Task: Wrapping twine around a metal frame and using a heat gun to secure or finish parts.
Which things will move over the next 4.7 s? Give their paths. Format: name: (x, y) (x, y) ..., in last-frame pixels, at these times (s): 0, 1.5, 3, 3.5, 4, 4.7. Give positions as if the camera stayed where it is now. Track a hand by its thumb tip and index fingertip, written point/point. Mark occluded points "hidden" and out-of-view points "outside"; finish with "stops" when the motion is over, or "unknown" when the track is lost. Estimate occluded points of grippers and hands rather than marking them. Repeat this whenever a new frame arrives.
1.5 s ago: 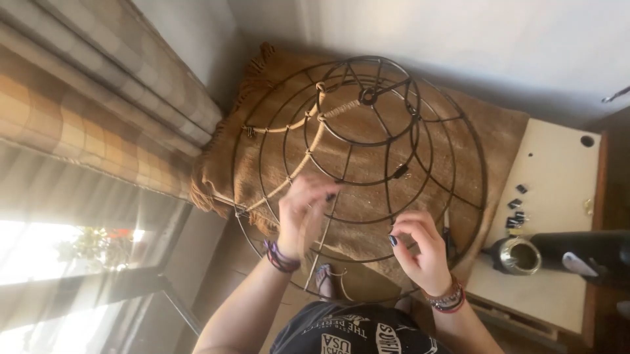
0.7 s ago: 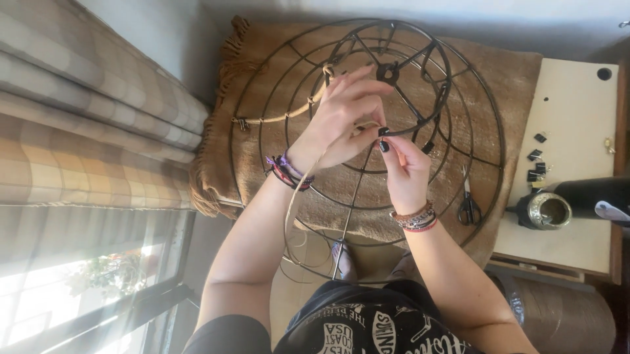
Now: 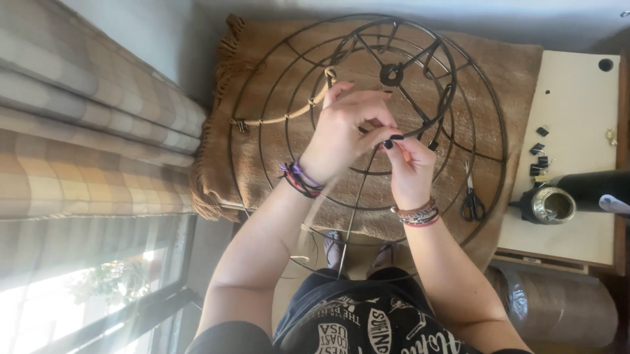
long beige twine strand: (317, 202) (325, 194) (329, 194) (343, 197) (330, 194) (372, 127)
left hand: (400, 134)/(393, 129) (389, 134)/(384, 137) (323, 163)/(326, 145) (330, 168)/(324, 155) (339, 152)/(338, 142) (406, 179)/(402, 189)
right hand: (388, 139)/(383, 134) (390, 144)/(381, 143) (381, 138)/(387, 132) (378, 136)/(385, 134) (375, 138)/(369, 127) (388, 145)/(381, 136)

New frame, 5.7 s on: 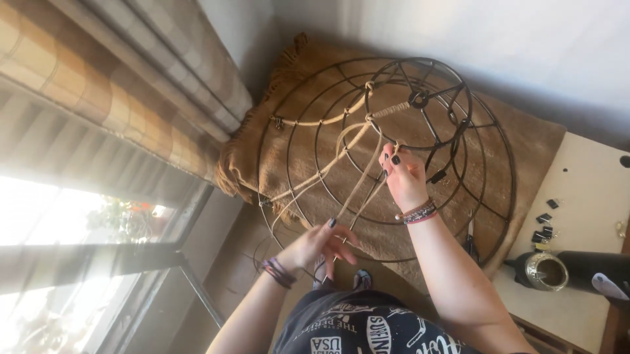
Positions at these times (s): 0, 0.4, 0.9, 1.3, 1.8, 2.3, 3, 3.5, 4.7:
long beige twine strand: (359, 185) (360, 206) (436, 192) (420, 193) (356, 201) (365, 192) (378, 206) stops
left hand: (329, 220)/(356, 245) (359, 294)/(348, 282) (387, 146)/(399, 126) (392, 137)/(394, 132) (315, 205)/(310, 215) (334, 193)/(342, 176) (369, 208)/(383, 180) (383, 155)/(380, 152) (392, 156)/(380, 157)
right hand: (392, 156)/(390, 175) (392, 156)/(390, 174) (388, 156)/(385, 172) (388, 147)/(380, 168) (390, 155)/(387, 175) stops

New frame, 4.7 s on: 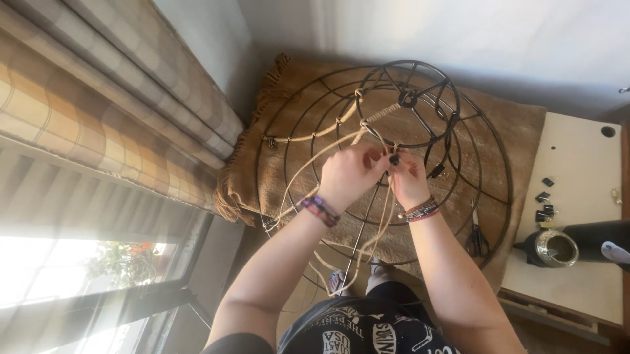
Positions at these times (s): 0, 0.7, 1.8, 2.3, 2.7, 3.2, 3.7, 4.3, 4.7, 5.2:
long beige twine strand: (384, 211) (396, 202) (391, 208) (398, 215) (398, 205) (393, 213) (398, 203) (395, 210) (389, 212) (396, 223)
left hand: (394, 157)/(381, 160) (358, 218)/(365, 229) (376, 261)/(384, 269) (394, 171)/(375, 173) (422, 264)/(422, 264) (373, 186)/(364, 188) (398, 245)/(393, 242) (396, 141)/(383, 156) (376, 273)/(364, 275) (437, 236)/(422, 193)

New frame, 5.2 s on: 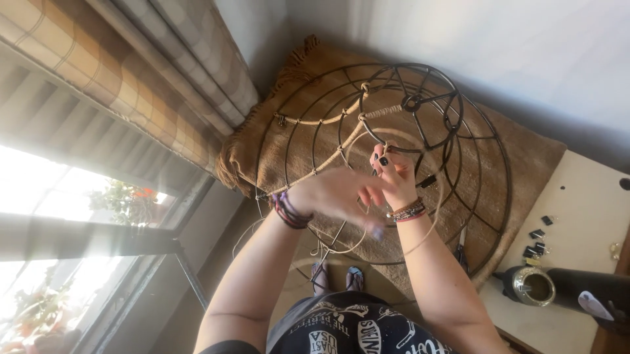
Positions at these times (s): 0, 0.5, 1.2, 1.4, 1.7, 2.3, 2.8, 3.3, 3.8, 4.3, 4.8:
long beige twine strand: (366, 218) (365, 210) (362, 202) (362, 201) (355, 202) (371, 206) (358, 217) (356, 199) (344, 218) (325, 206) (329, 208)
left hand: (390, 235)/(395, 195) (387, 144)/(393, 142) (320, 220)/(317, 226) (307, 187)/(311, 179) (372, 141)/(388, 135) (379, 141)/(386, 136) (381, 151)/(383, 141) (381, 143)/(385, 139) (383, 146)/(385, 142) (360, 147)/(371, 144) (378, 139)/(379, 134)
right hand: (383, 159)/(380, 176) (386, 157)/(381, 166) (377, 154)/(374, 171) (378, 154)/(376, 171) (380, 157)/(377, 172) (398, 162)/(396, 167) (392, 147)/(386, 146) (392, 122)/(384, 117) (384, 151)/(385, 136) (381, 155)/(390, 148) (382, 155)/(389, 153)

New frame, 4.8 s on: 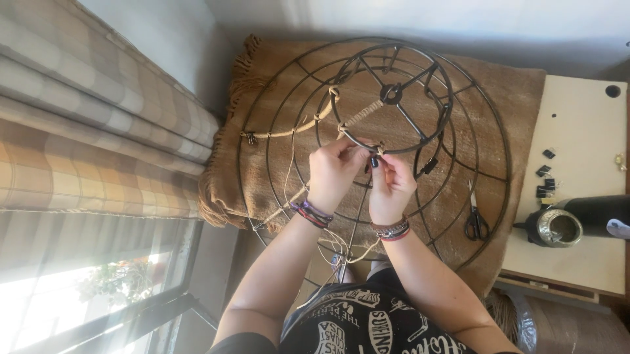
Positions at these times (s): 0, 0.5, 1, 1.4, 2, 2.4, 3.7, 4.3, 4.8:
long beige twine strand: (340, 239) (341, 238) (375, 215) (377, 214) (354, 227) (361, 224) (371, 217) (372, 214) (386, 207)
left hand: (369, 147)/(368, 141) (367, 142)/(363, 144) (366, 215)/(373, 194) (374, 236)/(381, 234) (261, 191)/(263, 198) (358, 182)/(359, 177) (375, 159)/(375, 154) (371, 150)/(383, 135) (380, 153)/(389, 144)
right hand: (377, 160)/(384, 156) (378, 161)/(383, 159) (388, 176)/(376, 176) (372, 173)/(363, 162) (379, 164)/(366, 165) (382, 164)/(372, 163) (399, 152)/(388, 155) (392, 137)/(377, 145) (412, 163)/(401, 170)

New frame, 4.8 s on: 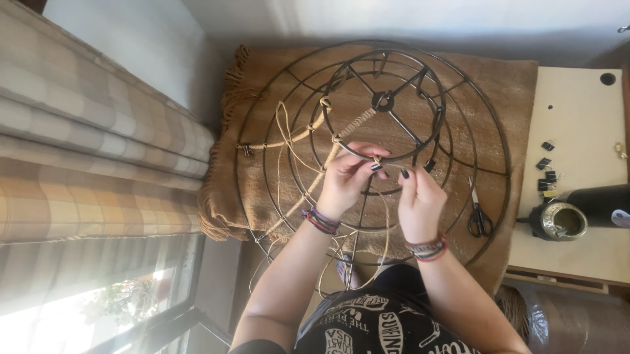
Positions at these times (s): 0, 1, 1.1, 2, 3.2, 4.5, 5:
long beige twine strand: (386, 216) (376, 233) (377, 231) (335, 232) (379, 226) (335, 218) (358, 211)
left hand: (377, 163)/(385, 152) (362, 153)/(379, 145) (375, 141)/(386, 149) (345, 254)/(362, 264) (376, 166)/(370, 162) (339, 248)/(362, 254) (266, 228)/(267, 235)
right hand: (410, 170)/(399, 177) (395, 148)/(407, 159) (393, 141)/(405, 155) (372, 189)/(358, 175) (405, 166)/(407, 166) (373, 188)/(360, 172) (377, 174)/(367, 172)

